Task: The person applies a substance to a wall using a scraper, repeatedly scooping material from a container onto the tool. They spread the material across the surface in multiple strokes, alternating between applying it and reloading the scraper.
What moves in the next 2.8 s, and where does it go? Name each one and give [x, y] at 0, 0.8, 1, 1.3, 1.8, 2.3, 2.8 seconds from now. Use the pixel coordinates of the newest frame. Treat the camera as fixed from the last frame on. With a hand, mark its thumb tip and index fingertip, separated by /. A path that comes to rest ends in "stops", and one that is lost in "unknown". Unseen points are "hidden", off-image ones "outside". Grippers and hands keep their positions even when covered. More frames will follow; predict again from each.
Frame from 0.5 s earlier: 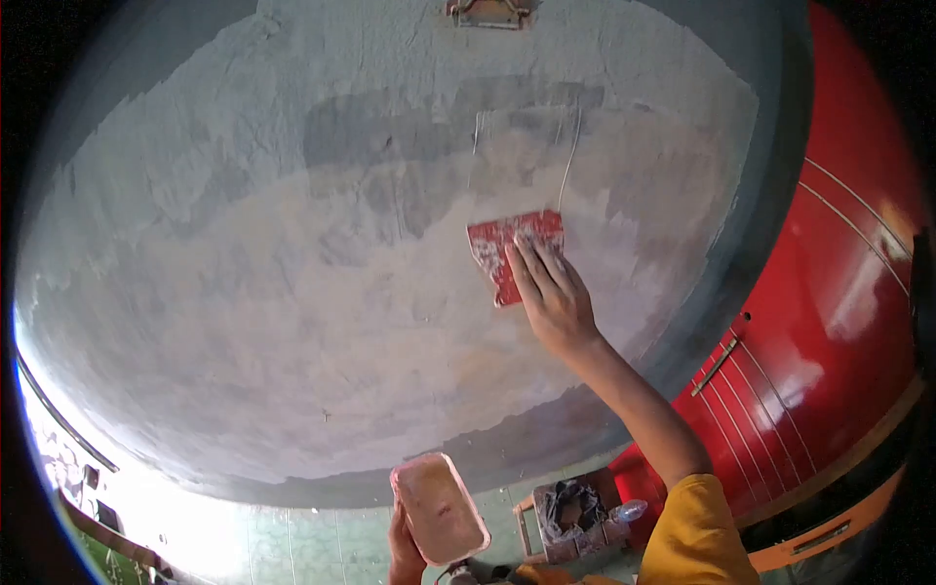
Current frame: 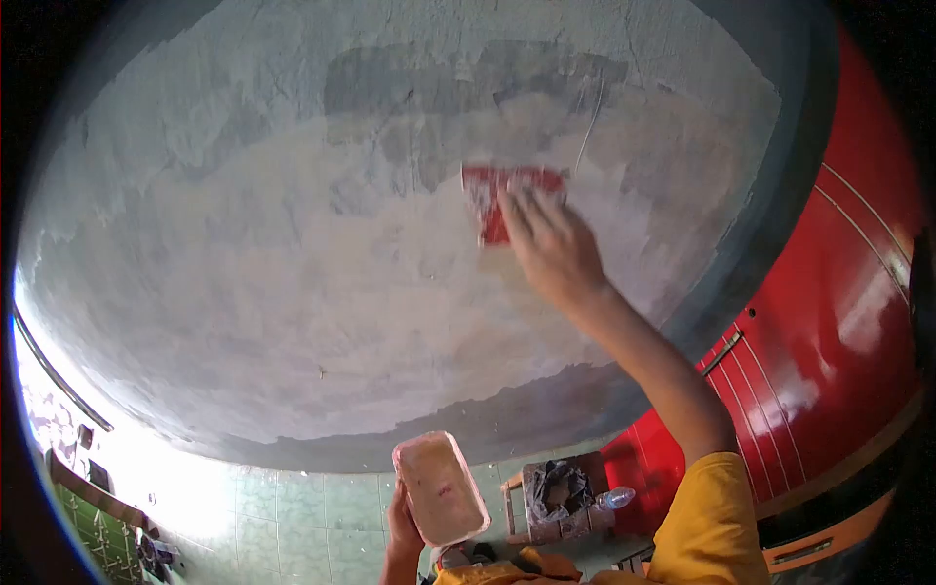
red scraper: [510, 197] [588, 153] [544, 229] [589, 144] [544, 179] [533, 203] [557, 239]
pink rectangular plastic container: [440, 488] [440, 491] [435, 491] [431, 492] [433, 491] [422, 489] [416, 485]
left hand: [399, 479]/[417, 459] [395, 481]/[416, 459] [391, 483]/[411, 462] [386, 485]/[406, 465] [387, 485]/[409, 464] [382, 481]/[403, 462] [380, 478]/[394, 460]
right hand: [525, 214]/[514, 179] [606, 199]/[593, 159] [558, 252]/[546, 219] [607, 186]/[593, 156] [572, 218]/[560, 184] [553, 241]/[541, 208] [570, 269]/[560, 243]

